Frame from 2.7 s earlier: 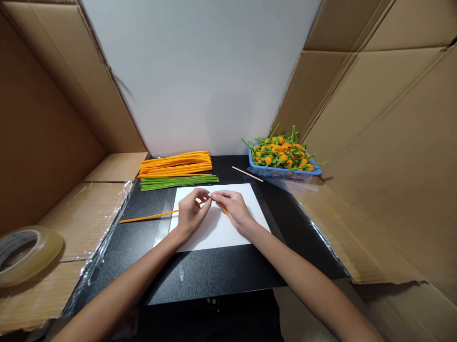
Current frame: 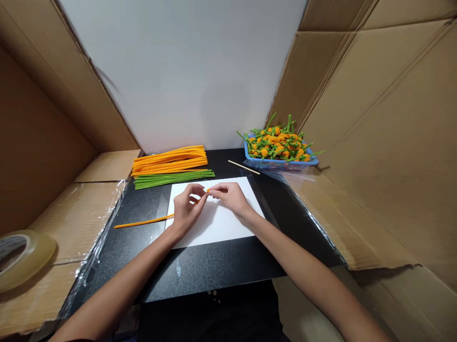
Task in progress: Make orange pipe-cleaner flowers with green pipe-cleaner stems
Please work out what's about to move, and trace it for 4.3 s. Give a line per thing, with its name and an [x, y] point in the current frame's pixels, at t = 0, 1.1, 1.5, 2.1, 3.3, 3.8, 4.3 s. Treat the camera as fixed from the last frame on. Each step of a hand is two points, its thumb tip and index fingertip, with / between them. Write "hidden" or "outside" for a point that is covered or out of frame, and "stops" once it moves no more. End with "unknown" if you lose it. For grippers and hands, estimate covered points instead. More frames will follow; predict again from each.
orange pipe cleaner: [161, 219] [157, 217] [158, 225] [157, 227] [162, 206] [163, 204] [165, 201]
orange pipe cleaner: hidden [285, 232] [282, 231] [287, 235] [293, 235] [302, 242] [312, 246]
left hand: [207, 194]/[204, 191] [208, 195]/[210, 194] [212, 198]/[212, 195] [210, 196]/[206, 200] [206, 200]/[210, 200] [208, 200]/[209, 203] [209, 201]/[212, 199]
right hand: [208, 192]/[207, 191] [211, 193]/[209, 196] [211, 194]/[208, 195] [209, 195]/[207, 195] [213, 198]/[211, 200] [216, 200]/[213, 204] [214, 199]/[218, 203]

